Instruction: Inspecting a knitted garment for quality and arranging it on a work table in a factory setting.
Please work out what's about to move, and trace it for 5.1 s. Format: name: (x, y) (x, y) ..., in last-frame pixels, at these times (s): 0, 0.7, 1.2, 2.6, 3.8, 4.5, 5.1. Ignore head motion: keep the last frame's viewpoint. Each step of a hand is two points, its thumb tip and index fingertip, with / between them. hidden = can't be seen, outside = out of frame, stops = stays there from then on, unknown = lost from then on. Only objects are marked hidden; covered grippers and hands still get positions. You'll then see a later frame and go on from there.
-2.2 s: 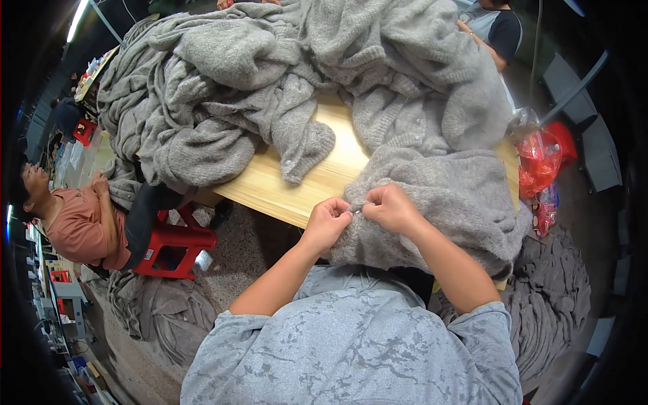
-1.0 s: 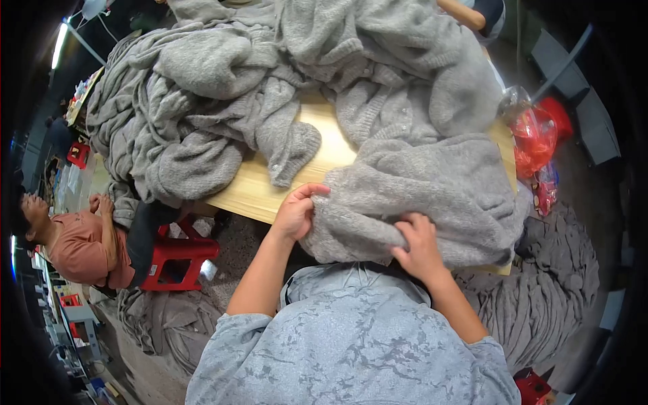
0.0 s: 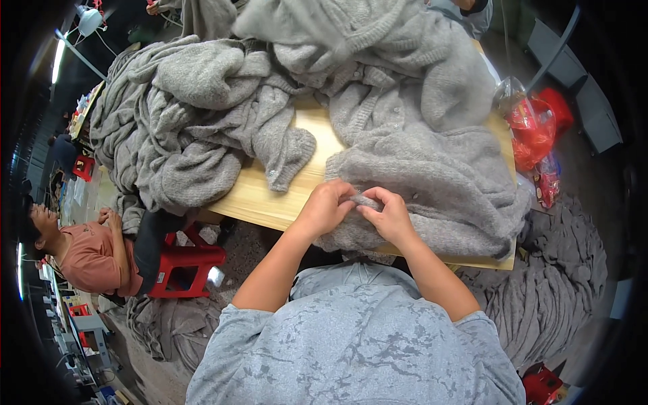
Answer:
left hand: (349, 205)/(351, 195) (355, 222)/(353, 217) (351, 223)/(355, 218) (343, 226)/(345, 219) (342, 214)/(346, 204) (343, 209)/(345, 208) (339, 214)/(344, 210)
right hand: (362, 209)/(365, 199) (363, 219)/(363, 212) (368, 189)/(369, 181) (353, 209)/(356, 201) (353, 215)/(358, 210) (355, 208)/(355, 205) (354, 213)/(356, 211)

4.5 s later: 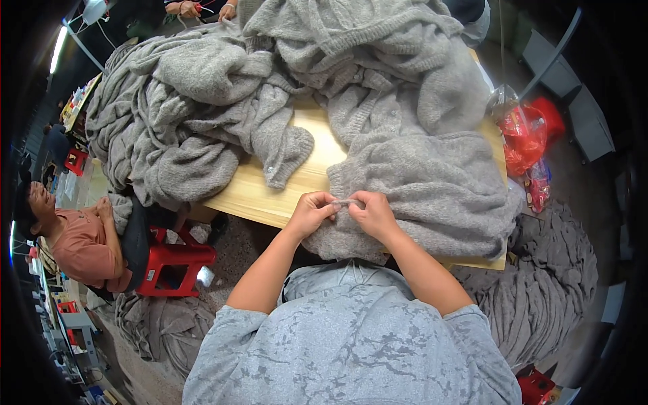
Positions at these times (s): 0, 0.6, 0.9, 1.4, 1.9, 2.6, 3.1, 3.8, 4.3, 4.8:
grey knitted cardigan: (417, 195) (419, 192) (419, 193) (418, 192) (416, 193) (430, 195) stops
left hand: (339, 207)/(341, 206) (334, 213)/(339, 209) (336, 213)/(339, 210) (336, 216)/(338, 215) (330, 211)/(331, 203) (364, 222)/(363, 217) (363, 224)/(359, 219) (360, 246)/(363, 239) (360, 236)/(366, 231) (357, 242)/(364, 236)
right hand: (351, 206)/(351, 204) (350, 212)/(352, 209) (349, 212)/(352, 211) (354, 213)/(352, 210) (381, 215)/(386, 206) (378, 232)/(383, 222) (370, 228)/(372, 221) (380, 235)/(381, 224) (374, 228)/(373, 218) (371, 229)/(370, 216)

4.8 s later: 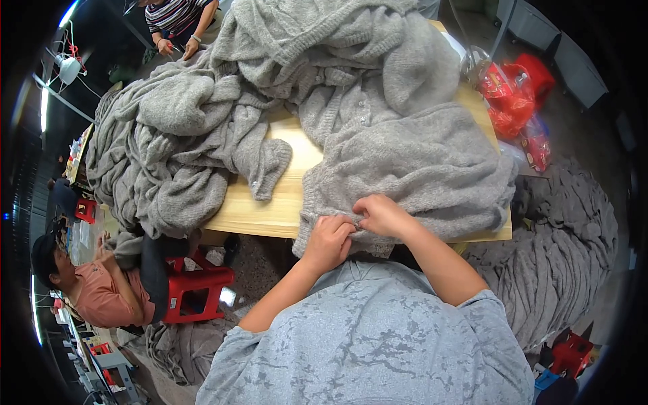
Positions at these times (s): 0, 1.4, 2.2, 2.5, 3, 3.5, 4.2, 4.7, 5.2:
grey knitted cardigan: (409, 175) (400, 180) stops
left hand: (347, 238)/(352, 231) (349, 238)/(349, 231) (347, 236)/(349, 230) (346, 235)/(348, 229) (347, 234)/(351, 213) (348, 232)/(348, 219) (346, 230)/(345, 226) (346, 227)/(345, 223) (343, 223)/(340, 214)
right hand: (361, 223)/(358, 210) (360, 226)/(358, 215) (360, 229)/(361, 224) (359, 223)/(368, 217) (359, 222)/(366, 220) (360, 234)/(358, 223) (363, 225)/(359, 221) (363, 224)/(364, 221) (374, 225)/(374, 211)

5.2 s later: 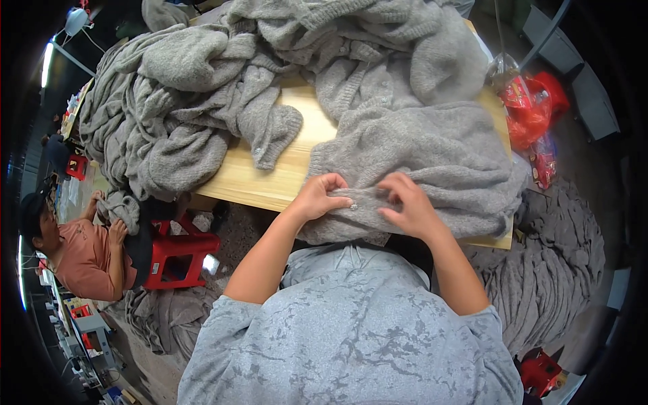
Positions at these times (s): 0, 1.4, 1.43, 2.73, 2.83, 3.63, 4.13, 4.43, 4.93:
left hand: (348, 204)/(346, 194) (376, 210)/(374, 208) (377, 209)/(375, 208) (368, 225)/(374, 220) (368, 225)/(374, 220) (374, 218)/(379, 198) (371, 219)/(373, 206) stops
right hand: (382, 212)/(384, 197) (384, 217)/(386, 212) (384, 217)/(386, 213) (382, 218)/(389, 208) (383, 217)/(390, 208) (382, 213)/(388, 210) (383, 220)/(386, 211) stops

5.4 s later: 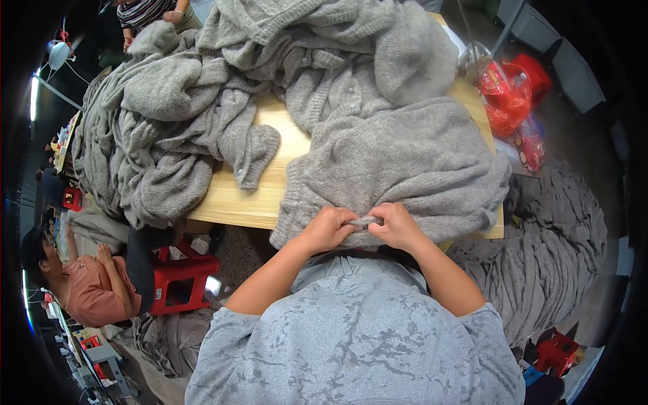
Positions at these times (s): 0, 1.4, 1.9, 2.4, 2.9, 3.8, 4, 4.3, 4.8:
grey knitted cardigan: (395, 172) (401, 174) (421, 210) (629, 196) (591, 244) hidden hidden hidden hidden
grey knitted cardigan: (166, 89) hidden hidden hidden hidden (153, 95) (185, 106) (264, 180) (337, 199)
left hand: (357, 229)/(357, 221) (353, 232)/(359, 222) (276, 170)/(279, 168) (270, 172)/(269, 172) (247, 152)/(249, 150) (186, 111)/(182, 101) (260, 136)/(266, 136) (416, 281)/(421, 273) (271, 160)/(263, 129)
right hand: (373, 225)/(371, 219) (377, 216)/(375, 198) (319, 358)/(316, 349) unknown

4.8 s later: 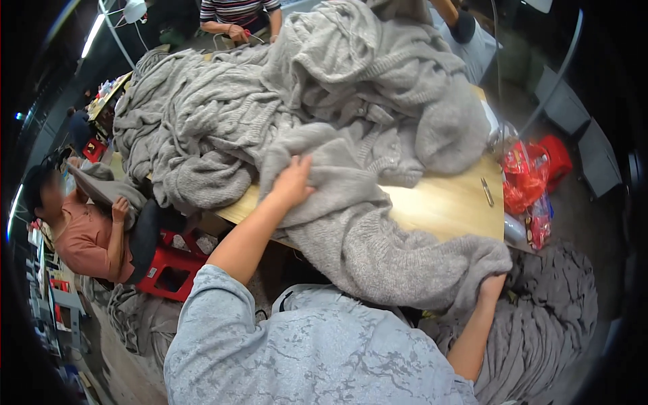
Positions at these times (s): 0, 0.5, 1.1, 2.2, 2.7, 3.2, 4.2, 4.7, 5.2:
grey knitted cardigan: (359, 238) (339, 227) (342, 255) (471, 250) (458, 219) (540, 228) (406, 206) (390, 216) (390, 210)
left hand: (311, 189)/(312, 159) (252, 160)/(259, 139) (342, 235)/(343, 227) (393, 214)/(412, 196) (428, 96)/(445, 91) unknown
right hand: (491, 259)/(495, 248) (468, 279)/(453, 277) (416, 240)/(417, 232) unknown

